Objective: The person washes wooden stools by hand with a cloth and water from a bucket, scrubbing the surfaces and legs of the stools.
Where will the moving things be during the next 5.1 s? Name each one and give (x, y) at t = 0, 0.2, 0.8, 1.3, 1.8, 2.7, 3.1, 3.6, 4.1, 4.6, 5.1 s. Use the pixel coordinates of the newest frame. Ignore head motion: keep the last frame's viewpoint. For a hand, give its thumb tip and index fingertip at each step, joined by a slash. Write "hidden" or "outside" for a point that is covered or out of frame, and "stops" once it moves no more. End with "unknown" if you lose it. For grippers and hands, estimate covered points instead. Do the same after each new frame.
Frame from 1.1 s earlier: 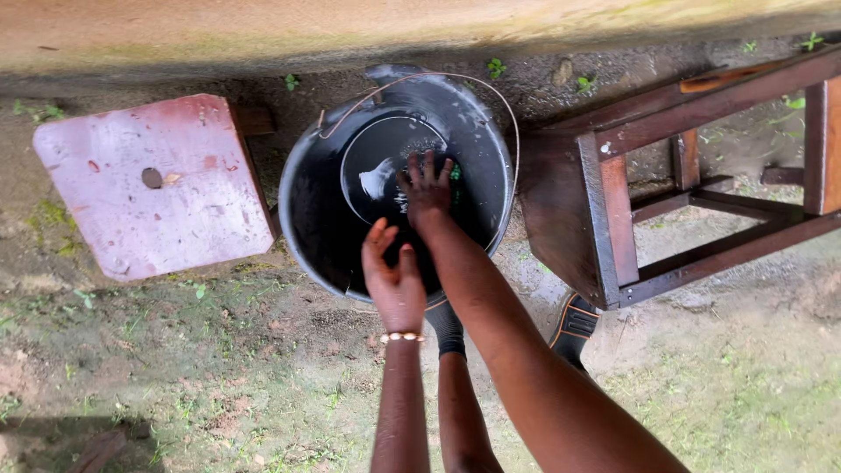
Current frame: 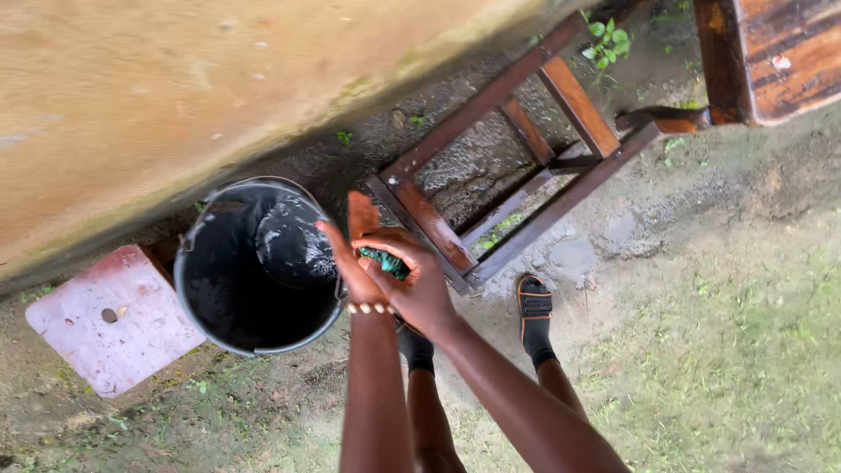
green and black cloth: (382, 260) (394, 277) (385, 234) (438, 279) (513, 289) (677, 201) (664, 164) (679, 112) (588, 24) (596, 170) (618, 157)
dark brown wooden stool: (506, 164) (506, 164) (506, 164) (506, 164) (506, 164) (506, 164) (506, 164) (482, 173) (463, 185) (494, 199) (521, 212)
left hand: (332, 226)/(366, 203) (409, 204)/(378, 173) (407, 170)/(385, 162) (457, 245)/(449, 213) (495, 261)/(500, 220) (613, 173)/(632, 147) (585, 167)/(589, 152) (562, 92)/(568, 43) (548, 70)/(559, 32) (602, 106)/(600, 81) (639, 99)/(597, 130)
right hand: (365, 265)/(359, 245) (373, 262)/(370, 252) (363, 205)/(360, 227) (419, 247)/(427, 271) (502, 255)/(505, 266) (698, 147)/(690, 179) (674, 115)/(664, 149) (659, 96)/(654, 78) (580, 9)/(581, 11) (588, 168)/(580, 171) (621, 149)/(624, 146)

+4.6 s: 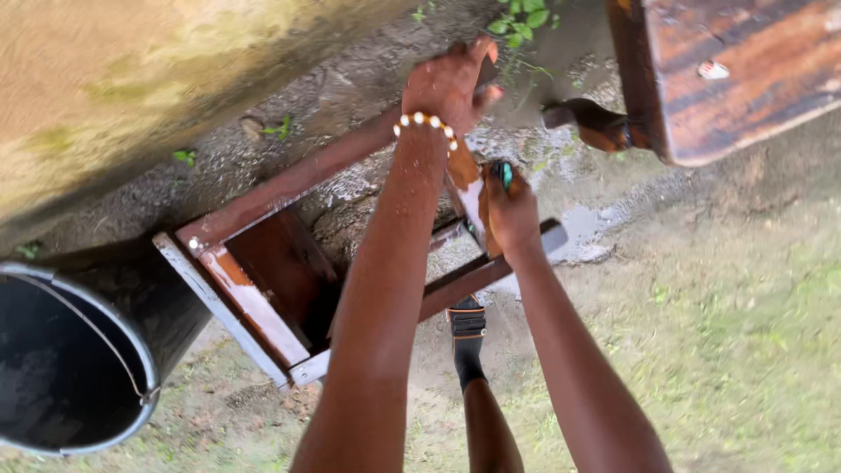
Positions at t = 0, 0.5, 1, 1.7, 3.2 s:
green and black cloth: (502, 176) (519, 165) (512, 153) (516, 157) (483, 225)
dark brown wooden stool: (357, 239) (397, 254) (379, 259) (385, 251) (377, 264)
left hand: (490, 93)/(482, 55) (533, 82)/(495, 124) (528, 81)/(490, 119) (483, 155)/(445, 115) (397, 314)/(392, 307)
right hand: (488, 176)/(484, 178) (520, 155)/(528, 147) (517, 134)/(537, 125) (512, 136)/(529, 125) (459, 229)/(476, 214)

